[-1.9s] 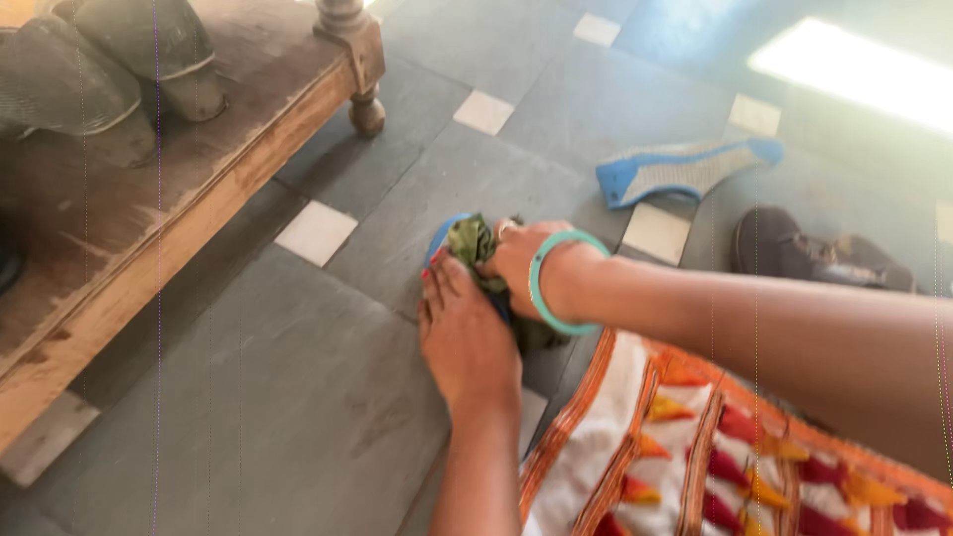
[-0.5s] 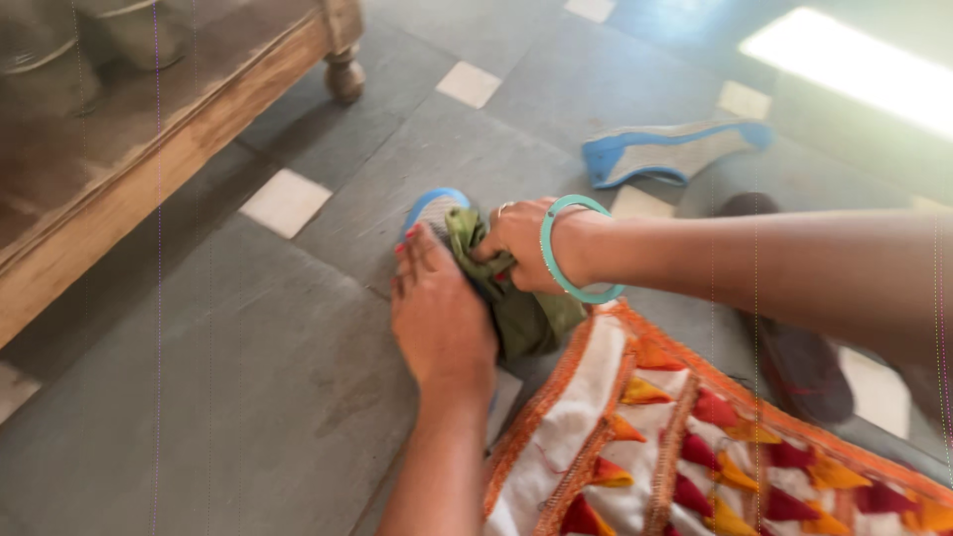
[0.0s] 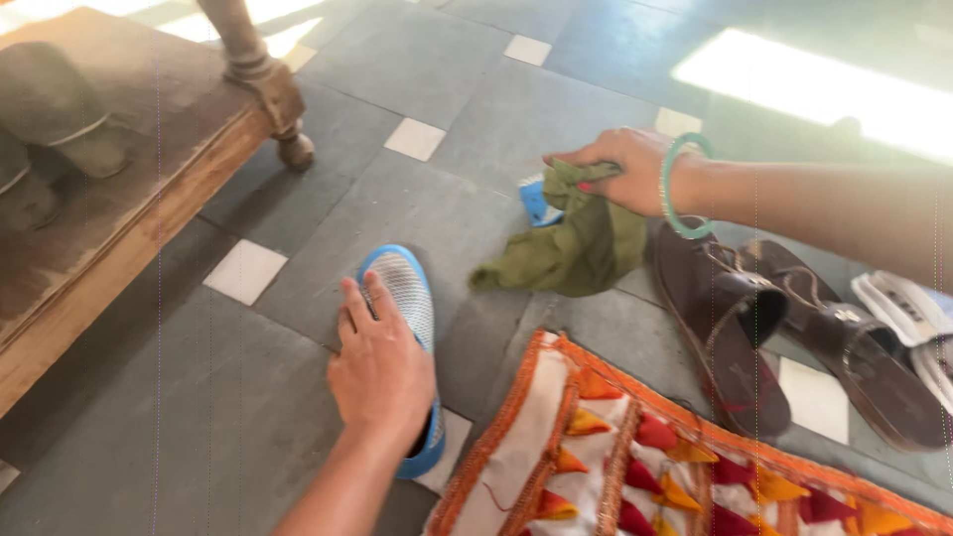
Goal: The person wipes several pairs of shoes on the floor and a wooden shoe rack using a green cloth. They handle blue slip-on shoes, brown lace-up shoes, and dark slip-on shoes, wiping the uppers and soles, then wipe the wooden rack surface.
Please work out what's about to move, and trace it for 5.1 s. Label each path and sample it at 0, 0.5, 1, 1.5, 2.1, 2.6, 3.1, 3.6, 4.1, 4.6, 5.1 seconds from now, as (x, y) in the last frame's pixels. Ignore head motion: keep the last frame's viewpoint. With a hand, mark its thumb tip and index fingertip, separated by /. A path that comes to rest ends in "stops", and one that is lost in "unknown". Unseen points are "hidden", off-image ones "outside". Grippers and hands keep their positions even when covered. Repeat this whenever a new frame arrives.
green cloth: (573, 241) (608, 206) (586, 214) (589, 181) (547, 163) (464, 178) (459, 175) (569, 193) (569, 202) (568, 201) (581, 211)
blue and grey slip-on shoe: (410, 342) (504, 242) stops
blue and grey slip-on shoe: (539, 199) (539, 199) (539, 199) (539, 199) (539, 199) (622, 168) (578, 187) (599, 246) (558, 229) stops
left hand: (399, 339)/(366, 277) (436, 200)/(438, 195) (537, 160)/(533, 150) (572, 128)/(567, 121) (542, 177)/(519, 150) (466, 190)/(440, 172) (459, 185)/(434, 173) (567, 225)/(546, 206) (577, 240)/(553, 181) (548, 207)/(537, 187) (551, 222)/(542, 212)
right hand: (583, 190)/(545, 161) (648, 136)/(654, 97) (638, 139)/(666, 119) (589, 166)/(574, 162) (649, 166)/(650, 136) (562, 230)/(537, 149) (559, 234)/(519, 231) (579, 288)/(581, 240) (568, 334)/(570, 312) (577, 325)/(575, 314) (579, 326)/(573, 310)

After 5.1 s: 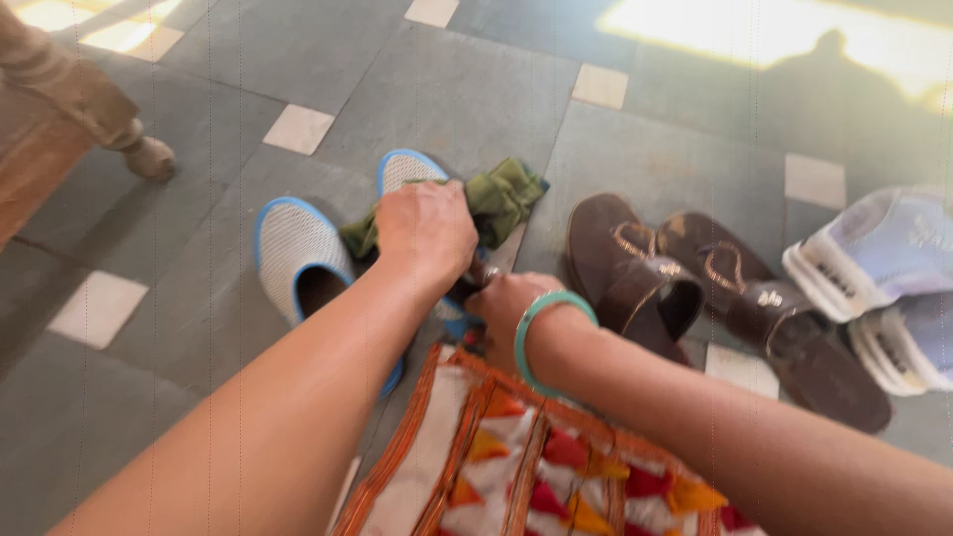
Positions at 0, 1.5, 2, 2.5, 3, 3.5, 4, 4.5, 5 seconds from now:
green cloth: (488, 201) (486, 199) (488, 200) (489, 203) (493, 207) (489, 210) (489, 209) (484, 213) (468, 229)
blue and grey slip-on shoe: (432, 246) (442, 284) (443, 289) (444, 300) (443, 302) (451, 295) (448, 294) (432, 267) (436, 264)
left hand: (454, 217)/(446, 205) (439, 233)/(439, 206) (437, 236)/(439, 210) (439, 233)/(442, 208) (433, 244)/(441, 208) (439, 237)/(450, 203) (434, 241)/(444, 210) (446, 250)/(454, 193) (437, 256)/(421, 241)

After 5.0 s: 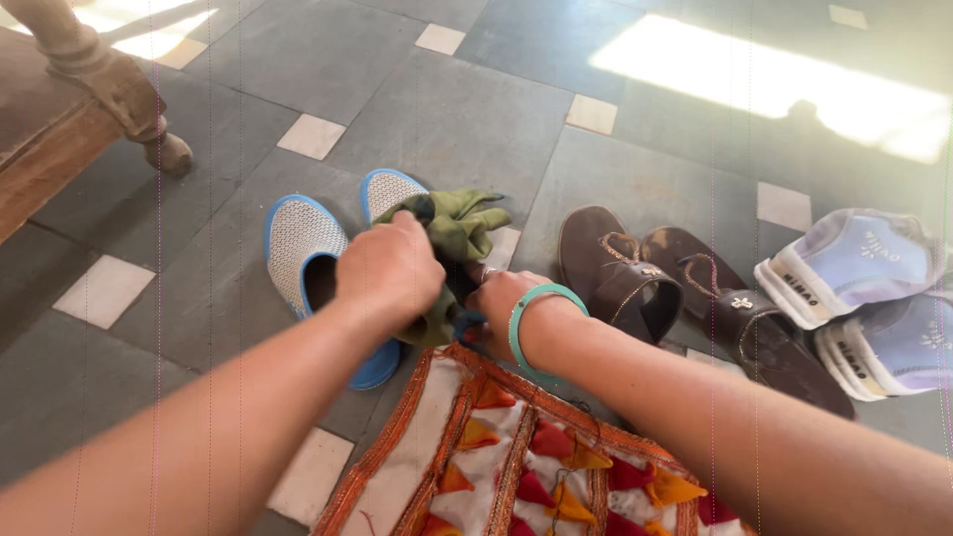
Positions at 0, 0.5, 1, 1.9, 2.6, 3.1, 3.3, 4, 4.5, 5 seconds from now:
green cloth: (454, 231) (381, 140) (364, 52) hidden hidden hidden hidden hidden hidden hidden
blue and grey slip-on shoe: (420, 246) (421, 190) (399, 103) outside hidden hidden hidden hidden hidden hidden
left hand: (424, 255)/(409, 242) (333, 122)/(329, 67) (342, 59)/(347, 70) unknown
right hand: (480, 338)/(477, 311) (408, 191)/(423, 177) (403, 128)/(397, 125) outside unknown

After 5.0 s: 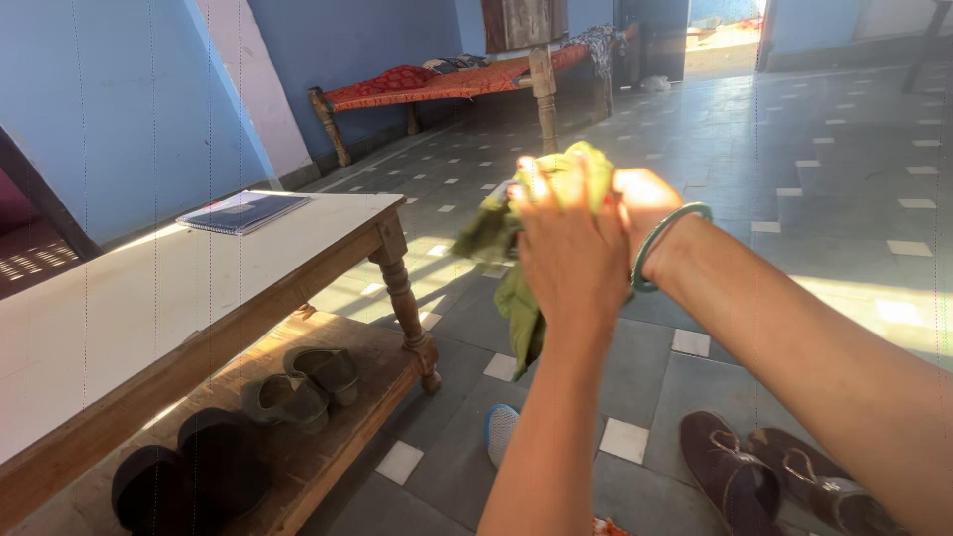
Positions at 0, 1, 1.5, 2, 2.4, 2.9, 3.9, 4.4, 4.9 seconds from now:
green cloth: (529, 208) (522, 221) (553, 254) (573, 218) (564, 237) (567, 263) (581, 275) (519, 243) (491, 268)
blue and grey slip-on shoe: hidden hidden (588, 337) (607, 312) (588, 314) (601, 312) (598, 315) (597, 317) (578, 315)
left hand: (607, 197)/(569, 155) (569, 239)/(545, 191) (538, 223)/(519, 220) (580, 228)/(554, 190) (556, 234)/(529, 207) (567, 250)/(537, 210) (550, 215)/(543, 223) (569, 239)/(535, 211) (539, 229)/(522, 206)
right hand: (582, 162)/(542, 166) (570, 204)/(536, 208) (558, 218)/(537, 238) (585, 203)/(563, 216) (559, 204)/(539, 222) (553, 195)/(534, 222) (589, 194)/(559, 222) (550, 187)/(533, 212) (529, 192)/(501, 218)

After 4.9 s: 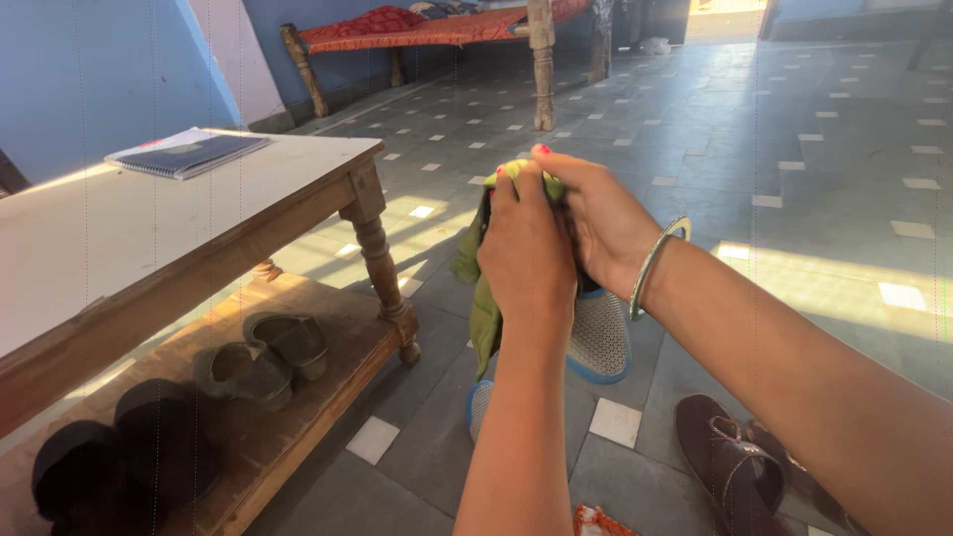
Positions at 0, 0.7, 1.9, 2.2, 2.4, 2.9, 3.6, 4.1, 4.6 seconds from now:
green cloth: (488, 246) (436, 254) (535, 262) (502, 220) (508, 270) (461, 313) (534, 251) (488, 293) (575, 241)
blue and grey slip-on shoe: (593, 305) (503, 283) (616, 188) (643, 167) (612, 192) (560, 260) (616, 274) (572, 301) (615, 295)
left hand: (548, 199)/(528, 171) (457, 207)/(445, 179) (568, 234)/(522, 191) (633, 250)/(580, 143) (595, 273)/(525, 178) (548, 309)/(502, 232) (596, 263)/(572, 213) (528, 245)/(488, 210) (611, 262)/(583, 218)
right hand: (539, 151)/(502, 184) (508, 326)/(506, 294) (577, 177)/(610, 175) (604, 161)/(623, 168) (567, 202)/(590, 194) (544, 248)/(566, 251) (604, 240)/(591, 253) (559, 253)/(562, 264) (604, 233)/(572, 239)

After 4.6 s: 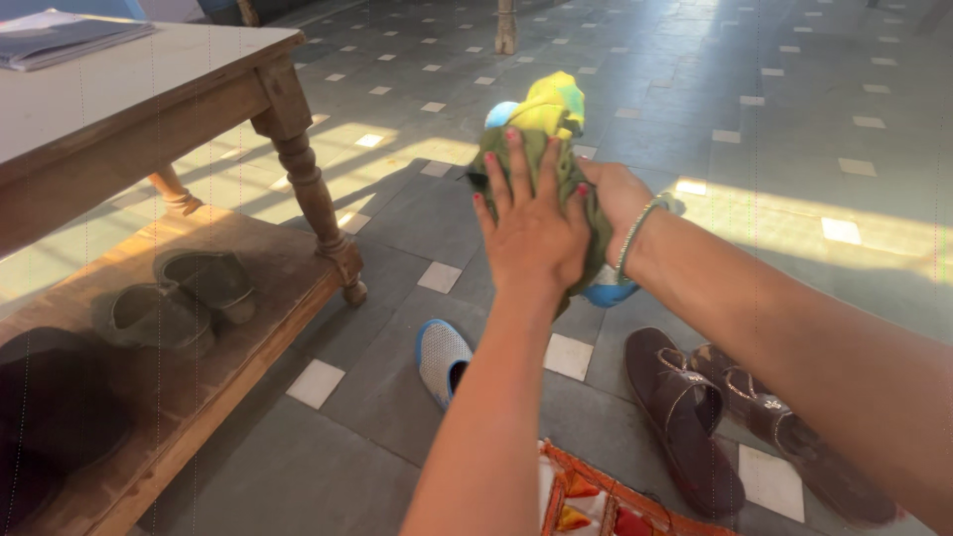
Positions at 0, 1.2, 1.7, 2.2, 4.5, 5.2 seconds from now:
green cloth: (539, 164) (508, 289) (538, 281) (515, 306) outside outside
blue and grey slip-on shoe: (445, 365) (445, 365) (445, 365) (445, 365) hidden (440, 156)
blue and grey slip-on shoe: (581, 223) (536, 402) stops
left hand: (578, 190)/(549, 137) (449, 183)/(464, 200) (518, 259)/(478, 212) (492, 303)/(487, 271) outside outside
right hand: (572, 157)/(535, 164) (478, 247)/(470, 250) (542, 247)/(533, 236) (522, 288)/(526, 269) outside outside

